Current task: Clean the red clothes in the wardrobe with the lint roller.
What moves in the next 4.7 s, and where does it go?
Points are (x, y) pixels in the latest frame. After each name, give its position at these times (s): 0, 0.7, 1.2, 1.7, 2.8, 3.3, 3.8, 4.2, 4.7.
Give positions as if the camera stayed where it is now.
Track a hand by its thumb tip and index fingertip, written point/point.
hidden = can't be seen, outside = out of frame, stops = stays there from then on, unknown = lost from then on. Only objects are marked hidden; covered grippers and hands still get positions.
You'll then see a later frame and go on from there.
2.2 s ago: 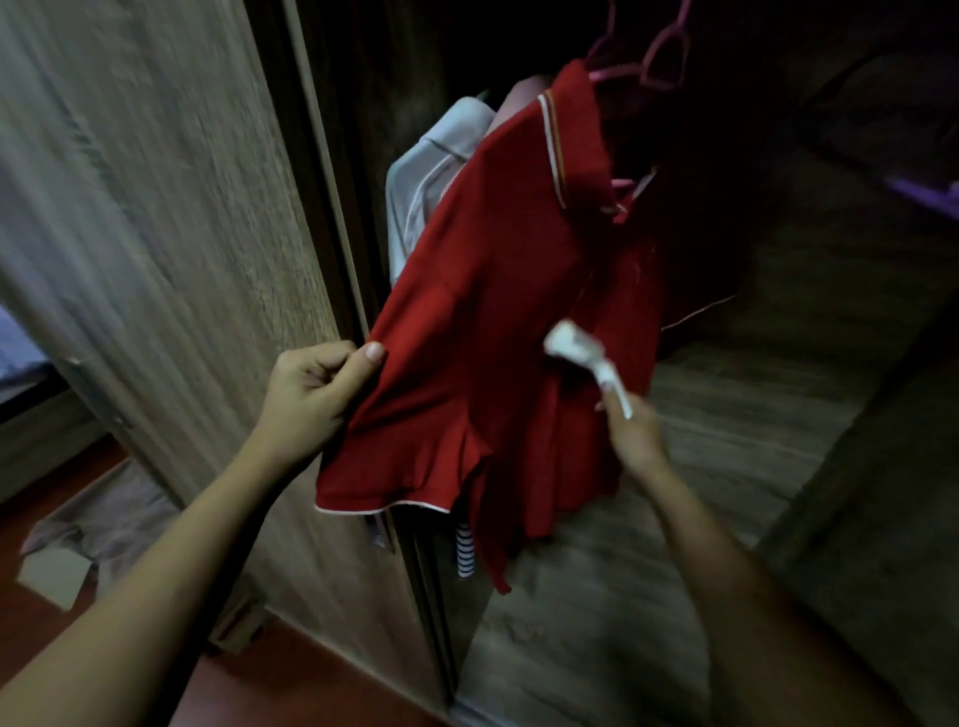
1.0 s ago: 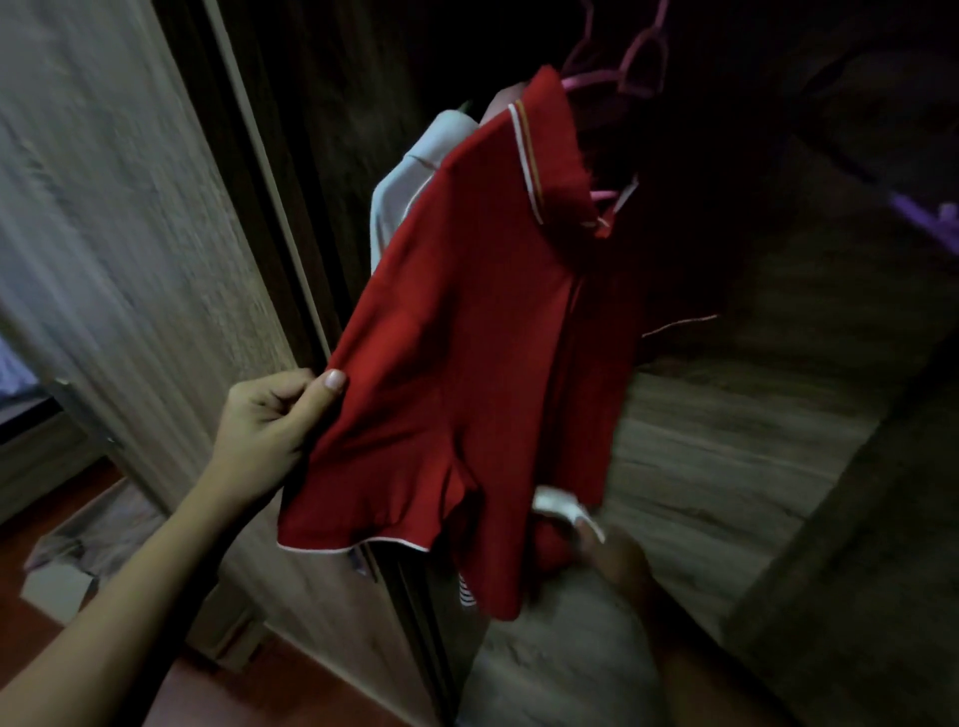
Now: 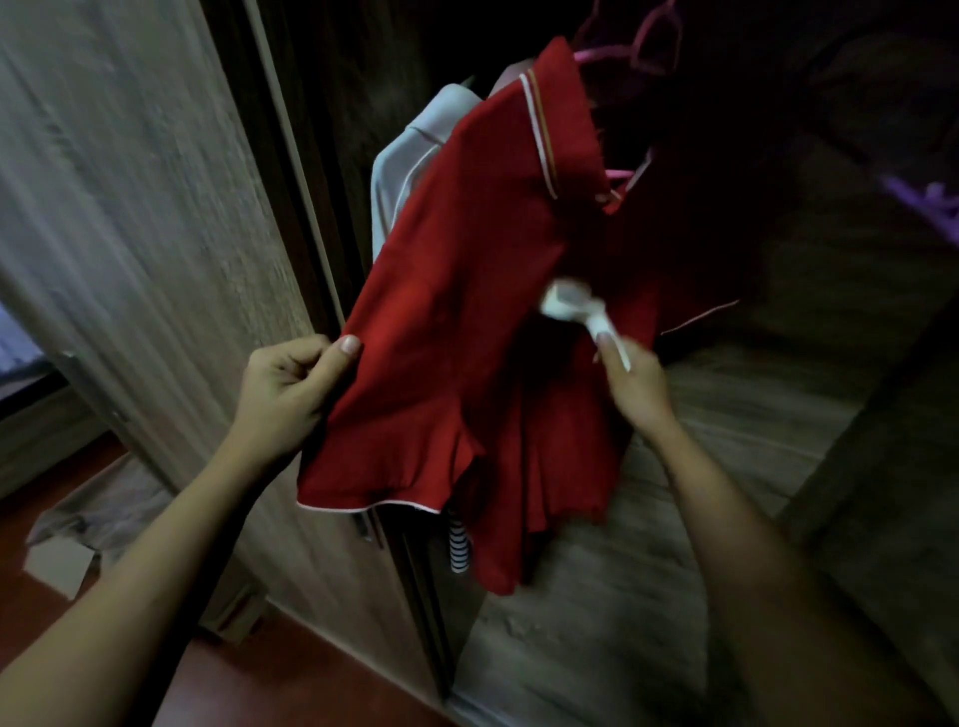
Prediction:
white lint roller: (581, 310) (544, 377) (524, 397) (501, 420) (409, 371) (499, 317) (505, 419) (503, 380) (593, 443)
red polo shirt with white trim: (494, 322) (491, 308) (488, 313) (484, 318) (479, 322) (467, 344) (482, 309) (471, 313) (514, 343)
right hand: (607, 326)/(596, 349) (563, 403)/(562, 423) unknown

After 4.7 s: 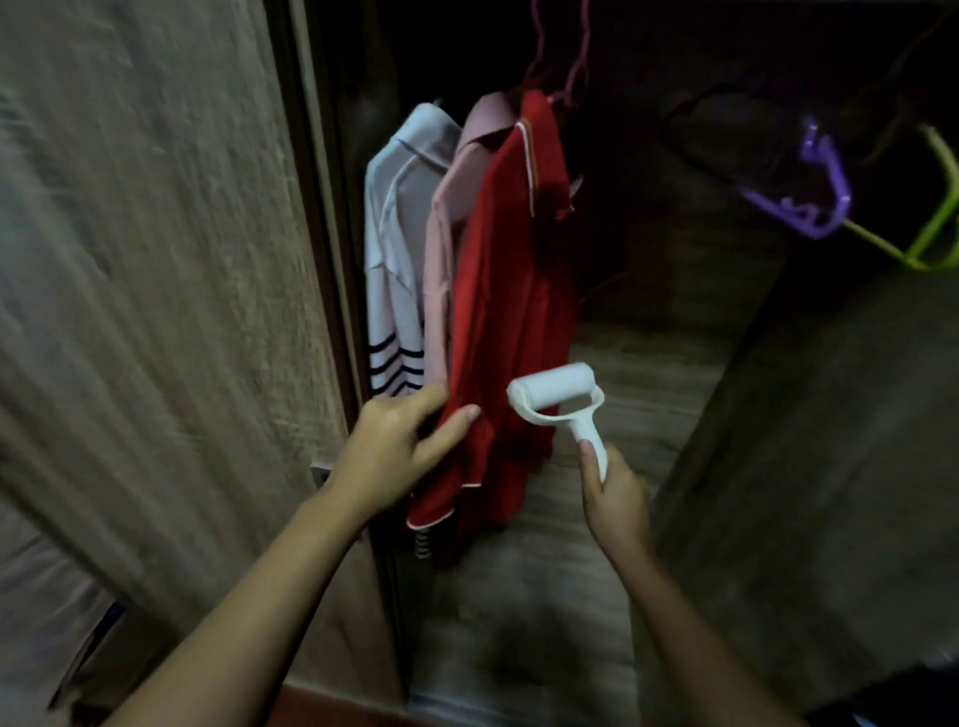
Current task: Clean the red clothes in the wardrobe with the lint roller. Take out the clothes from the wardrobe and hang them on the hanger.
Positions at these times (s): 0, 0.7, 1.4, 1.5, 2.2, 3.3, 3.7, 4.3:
white lint roller: (563, 405) outside hidden hidden hidden hidden hidden hidden
red polo shirt with white trim: (506, 322) (538, 208) stops
left hand: (470, 408)/(433, 429) (929, 705)/(893, 622) unknown
right hand: (587, 444)/(582, 466) outside unknown

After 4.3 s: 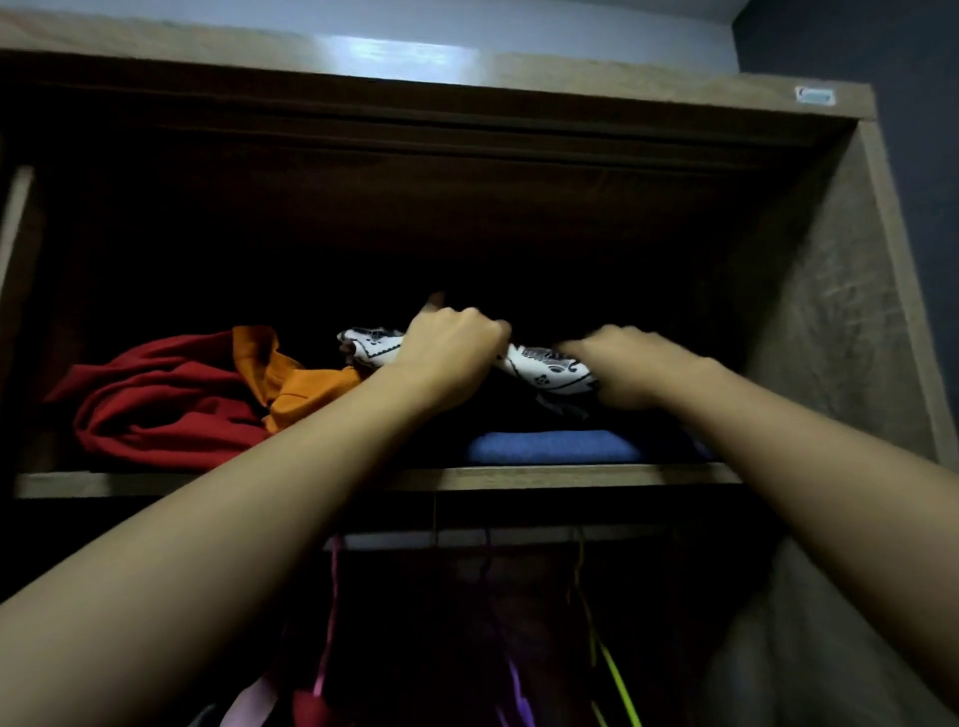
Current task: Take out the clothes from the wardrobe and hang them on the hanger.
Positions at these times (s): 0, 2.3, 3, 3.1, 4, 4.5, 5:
folded black-and-white patterned cloth: (517, 361) (615, 426) stops
orange T-shirt: (292, 384) outside outside outside hidden hidden hidden
left hand: (491, 334)/(498, 329) outside/(367, 723) outside outside outside outside outside
right hand: (589, 380)/(556, 349) outside/(518, 560) outside outside unknown

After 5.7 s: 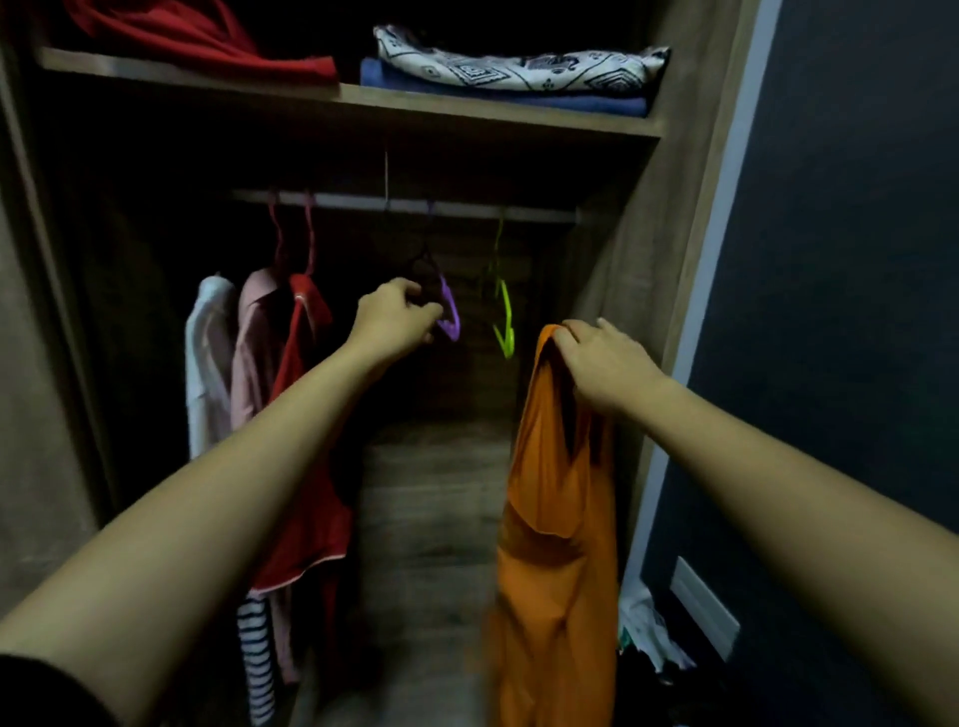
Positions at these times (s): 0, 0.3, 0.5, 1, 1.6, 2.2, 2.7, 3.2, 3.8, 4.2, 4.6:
orange T-shirt: (557, 547) (575, 506) (568, 506) (562, 506) (547, 574) (517, 645) (530, 596) (533, 659) (533, 692) (461, 700) (426, 691)
purple hanger: (442, 300) (440, 296) (458, 299) (435, 274) (395, 381) (333, 416) (412, 442) (416, 400) (499, 469) (469, 455) (444, 440)
left hand: (439, 308)/(417, 288) (456, 280)/(447, 301) (464, 276)/(460, 284) (432, 261)/(434, 247) (401, 352)/(392, 367) (171, 475)/(193, 484) (278, 477)/(294, 481) (413, 591)/(410, 566) (381, 528)/(385, 496) (339, 497)/(335, 498) (313, 484)/(325, 446)
right hand: (571, 368)/(556, 325) (593, 357)/(585, 319) (594, 362)/(587, 319) (592, 370)/(589, 321) (564, 418)/(556, 367) (566, 416)/(557, 397) (463, 404)/(445, 354) (436, 368)/(453, 343) (536, 473)/(534, 445) (590, 509)/(574, 477) (596, 451)/(573, 480)

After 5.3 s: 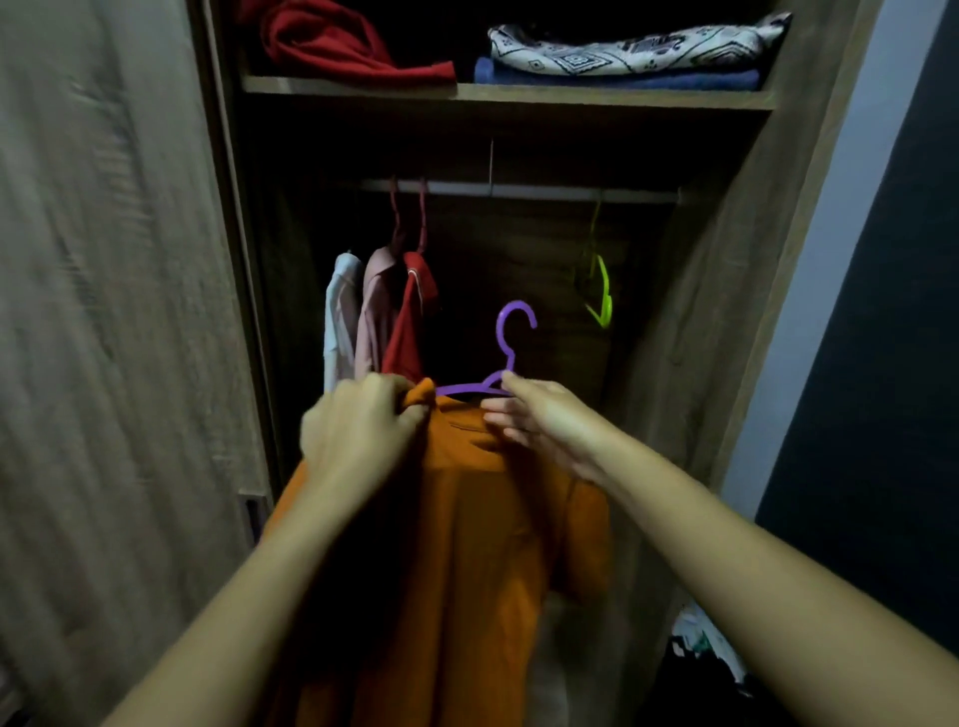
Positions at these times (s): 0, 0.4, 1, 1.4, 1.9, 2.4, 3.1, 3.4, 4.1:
orange T-shirt: (450, 562) (476, 482) (462, 378) (486, 368) (513, 322) stops
purple hanger: (502, 382) (502, 318) (499, 230) (506, 230) stops
plain red V-neck shirt: (327, 42) (327, 42) (327, 42) (327, 42) (327, 42) (362, 65) (444, 93) (502, 296) (525, 437)
left hand: (435, 393)/(422, 380) (479, 384)/(467, 339) (496, 306)/(488, 266) (509, 298)/(502, 260) (428, 151)/(433, 106) (389, 61)/(347, 4) (429, 58)/outside (506, 262)/(488, 180) (431, 322)/(418, 311)
right hand: (499, 374)/(483, 382) (489, 318)/(485, 321) (495, 240)/(485, 234) (502, 244)/(494, 253) (482, 167)/(480, 153) (481, 79)/(493, 41) (462, 90)/outside (514, 296)/(525, 179) (624, 433)/(590, 365)

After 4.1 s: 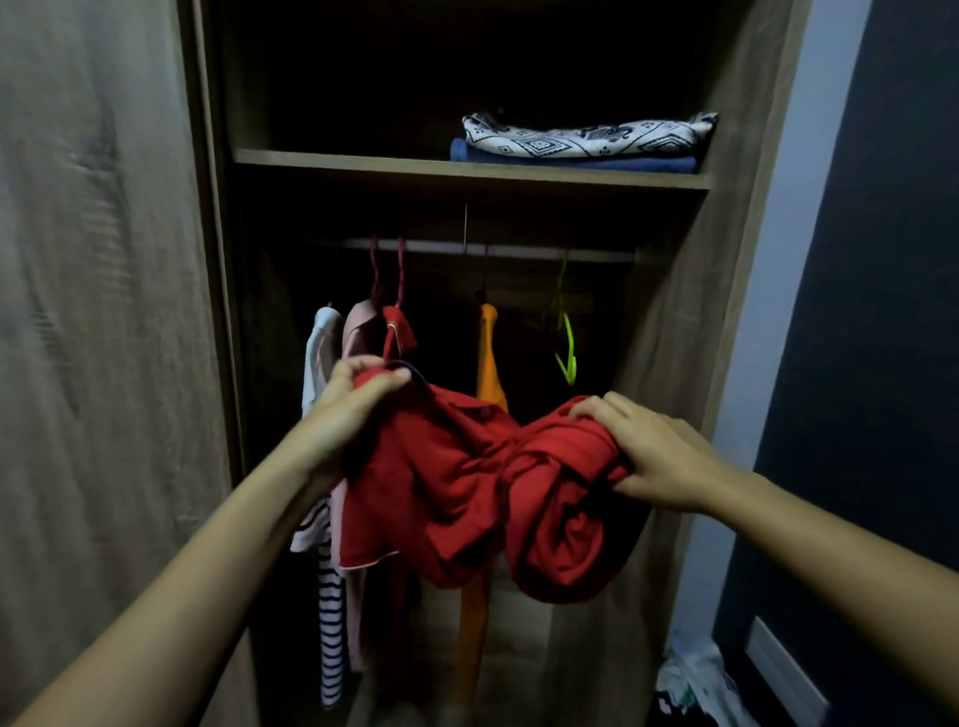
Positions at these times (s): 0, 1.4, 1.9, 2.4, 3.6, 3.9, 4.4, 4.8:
plain red V-neck shirt: (502, 487) (444, 560) (492, 570) (535, 571) (607, 523) (608, 546) (596, 583) (551, 619)
lime green hanger: (566, 345) (566, 345) (566, 345) (566, 345) (585, 313) (550, 349) (436, 443) (504, 470)
left hand: (411, 378)/(398, 367) (489, 309)/(480, 300) (353, 400)/(384, 396) (475, 410)/(491, 404) (601, 307)/(581, 296) (547, 380)/(554, 350) (369, 436)/(376, 451) (431, 481)/(446, 482)
right hand: (596, 481)/(562, 416) (490, 468)/(494, 404) (628, 451)/(590, 445) (660, 406)/(619, 403) (657, 412)/(646, 387) (658, 436)/(656, 404) (619, 454)/(611, 438) (515, 445)/(523, 424)

